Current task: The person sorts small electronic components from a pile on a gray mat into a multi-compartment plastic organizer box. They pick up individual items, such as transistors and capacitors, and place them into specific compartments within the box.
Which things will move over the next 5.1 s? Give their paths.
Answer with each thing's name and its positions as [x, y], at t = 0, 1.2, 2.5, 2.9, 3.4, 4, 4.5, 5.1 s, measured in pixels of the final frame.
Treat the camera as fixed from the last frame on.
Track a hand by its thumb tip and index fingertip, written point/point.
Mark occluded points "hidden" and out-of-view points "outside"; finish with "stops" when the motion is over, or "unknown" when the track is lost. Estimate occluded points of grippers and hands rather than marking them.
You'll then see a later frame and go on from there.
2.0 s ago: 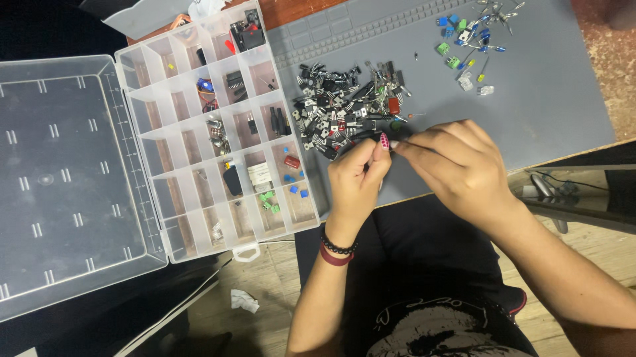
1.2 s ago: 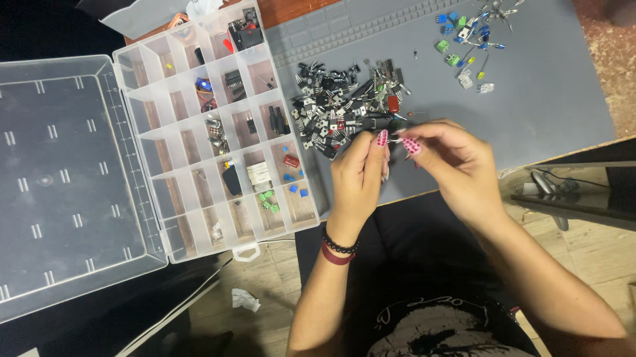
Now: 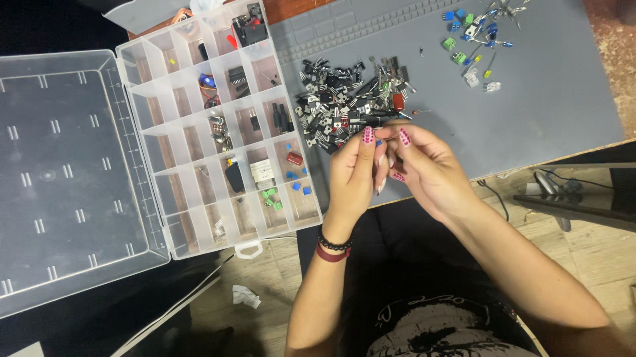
blue LED with wire leads: [381, 143] hidden [396, 138] [390, 127] [390, 129] [387, 128] [391, 129] [390, 134]
left hand: [365, 133]/[380, 167] [390, 138]/[392, 158] [385, 134]/[396, 155] [381, 134]/[390, 117] [381, 130]/[386, 123] [376, 128]/[385, 126] [396, 139]/[387, 124] [391, 138]/[384, 143]
right hand: [401, 136]/[377, 132] [390, 166]/[396, 107] [406, 136]/[398, 143] [403, 122]/[395, 141] [401, 126]/[396, 149] [401, 124]/[393, 149] [399, 122]/[394, 150] [398, 126]/[395, 154]

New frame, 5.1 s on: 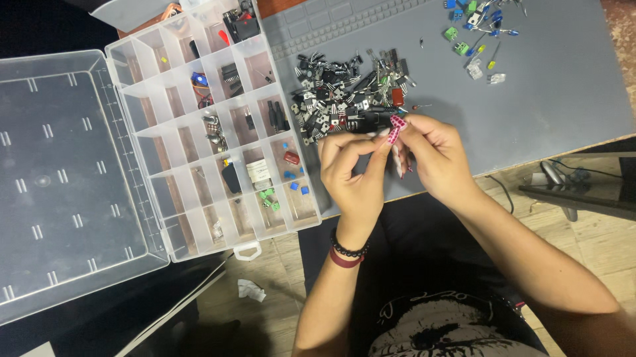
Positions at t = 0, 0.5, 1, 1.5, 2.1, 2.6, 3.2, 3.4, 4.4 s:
blue LED with wire leads: [391, 132] [395, 137] [393, 135] [407, 110] [406, 110] [394, 115] [381, 126] [385, 127] [401, 131]
left hand: [392, 137]/[384, 142] [387, 133]/[391, 142] [386, 136]/[391, 142] [395, 136]/[391, 112] [395, 131]/[399, 108] [380, 131]/[396, 120] [376, 131]/[389, 133] [399, 144]/[403, 128] [395, 134]/[396, 121]
right hand: [399, 122]/[396, 152] [404, 122]/[407, 154] [403, 123]/[398, 153] [419, 108]/[408, 144] [404, 118]/[401, 155] [398, 114]/[396, 145] [391, 119]/[387, 145] [393, 132]/[402, 153] [414, 120]/[406, 161]

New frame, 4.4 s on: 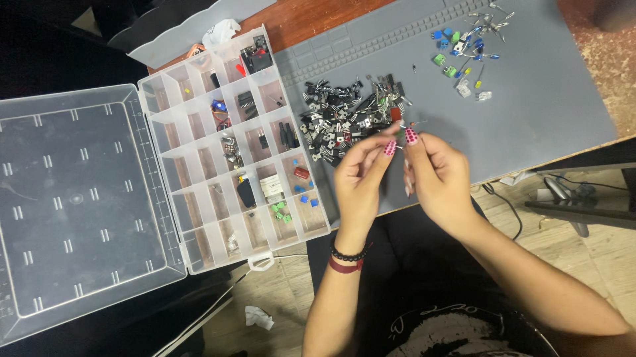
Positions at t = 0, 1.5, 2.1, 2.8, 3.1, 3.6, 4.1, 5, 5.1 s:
blue LED with wire leads: [400, 145] [389, 155] [394, 146] [401, 149] [401, 148] [399, 150] [396, 148] [390, 144] [389, 144]
left hand: [395, 148]/[395, 137] [374, 148]/[385, 158] [405, 157]/[403, 137] [400, 157]/[400, 142] [401, 157]/[401, 143] [402, 157]/[399, 144] [393, 158]/[390, 145] [379, 145]/[391, 128] [377, 146]/[388, 126]
right hand: [411, 135]/[407, 172] [401, 142]/[397, 179] [411, 137]/[399, 168] [406, 136]/[403, 173] [407, 136]/[404, 173] [403, 141]/[404, 175] [394, 144]/[398, 175] [403, 133]/[397, 167] [405, 132]/[397, 165]

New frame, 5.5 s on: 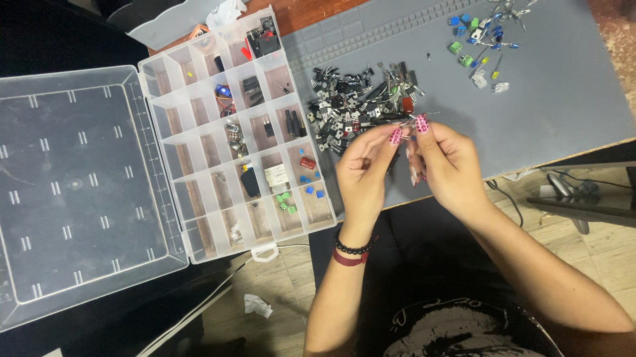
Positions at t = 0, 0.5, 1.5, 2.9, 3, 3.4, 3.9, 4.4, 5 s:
blue LED with wire leads: [406, 133] [404, 134] [414, 138] [406, 139] [407, 134] [397, 138] [335, 98] [183, 99] [194, 110]
left hand: [395, 138]/[396, 123] [398, 136]/[392, 111] [410, 143]/[409, 130] [392, 144]/[398, 131] [390, 142]/[395, 130] [381, 144]/[385, 133] [357, 139]/[366, 137] [366, 143]/[373, 143] [368, 139]/[376, 139]
right hand: [422, 122]/[408, 155] [414, 136]/[403, 148] [413, 136]/[402, 151] [416, 138]/[416, 162] [416, 132]/[407, 149] [403, 141]/[404, 143] [338, 101]/[344, 110] [189, 96]/[182, 95] [194, 110]/[197, 111]

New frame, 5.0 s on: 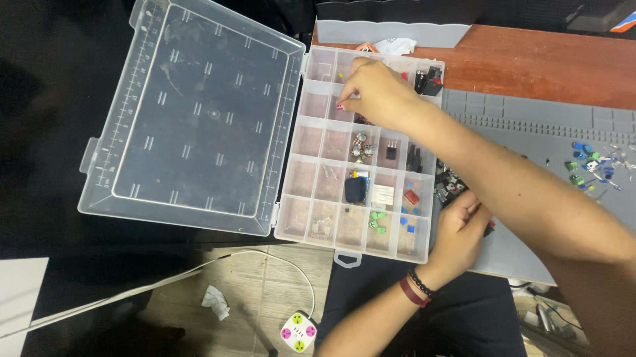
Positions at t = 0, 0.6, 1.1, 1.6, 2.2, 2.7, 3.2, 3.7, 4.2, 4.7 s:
small clear plastic connector: [583, 201] [583, 201] [583, 201] [583, 201] [578, 192] [506, 193] [512, 190] [527, 185] [516, 187] [518, 191]
left hand: [491, 203]/[498, 206] [493, 206]/[501, 212] [483, 198]/[485, 200] [498, 200]/[505, 211] [538, 205]/[544, 194] [498, 195]/[501, 184] [515, 195]/[515, 181] [507, 186]/[514, 175] [502, 190]/[508, 180] [509, 193]/[518, 181]
right hand: [340, 105]/[339, 107] [449, 116]/[450, 116] [597, 214]/[604, 213] [581, 205]/[605, 197] [578, 193]/[625, 181] [526, 199]/[550, 186] [528, 200]/[538, 193] [543, 193]/[559, 181] [548, 196]/[550, 188] [541, 195]/[549, 186]

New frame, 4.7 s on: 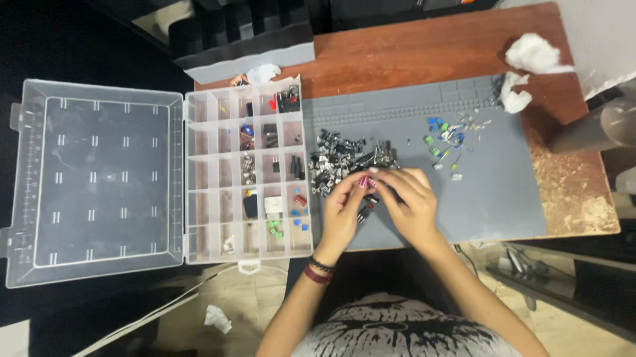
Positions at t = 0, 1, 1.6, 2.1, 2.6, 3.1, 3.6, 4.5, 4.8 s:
small clear plastic connector: [371, 178] [373, 176] [373, 179] [375, 185] [370, 176] [371, 182] [366, 180] [389, 186] [392, 196]
left hand: [362, 183]/[369, 171] [360, 181]/[369, 169] [357, 182]/[370, 174] [356, 181]/[368, 165] [359, 183]/[365, 164] [368, 191]/[368, 172] [363, 189]/[363, 169] [379, 204]/[385, 188] [377, 211]/[383, 198]
right hand: [374, 182]/[375, 174] [373, 181]/[382, 173] [374, 184]/[389, 176] [366, 189]/[377, 183] [374, 182]/[375, 179] [370, 188]/[374, 183] [368, 190]/[372, 181] [387, 191]/[382, 189] [392, 198]/[380, 218]

